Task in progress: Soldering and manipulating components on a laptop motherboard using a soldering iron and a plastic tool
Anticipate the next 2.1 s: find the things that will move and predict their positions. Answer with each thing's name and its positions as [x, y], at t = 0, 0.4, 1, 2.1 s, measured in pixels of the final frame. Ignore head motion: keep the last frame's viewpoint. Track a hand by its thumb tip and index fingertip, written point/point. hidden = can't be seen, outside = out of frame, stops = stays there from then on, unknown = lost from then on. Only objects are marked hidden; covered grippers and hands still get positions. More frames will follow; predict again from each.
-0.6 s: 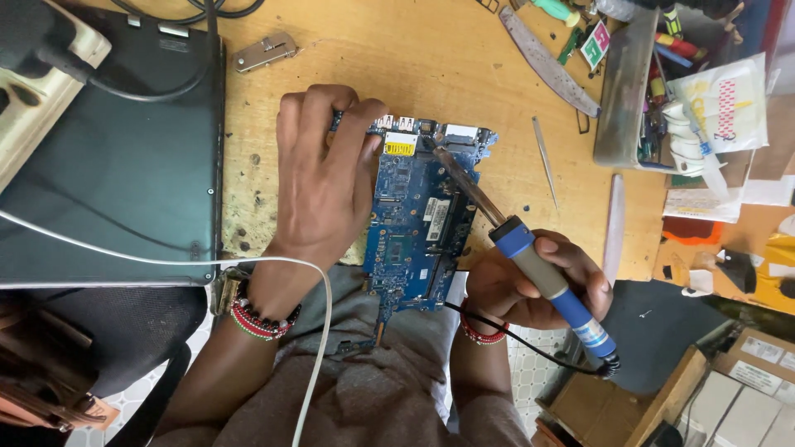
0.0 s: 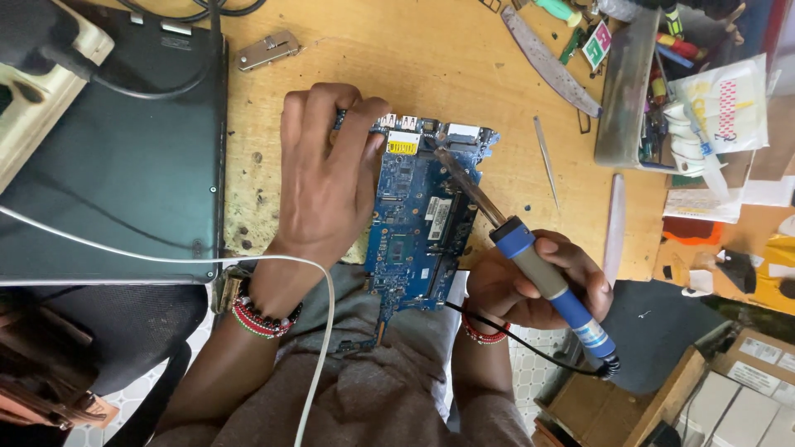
right hand: [535, 289]/[597, 282] [536, 288]/[597, 281] [532, 282]/[587, 280] [529, 273]/[576, 276]

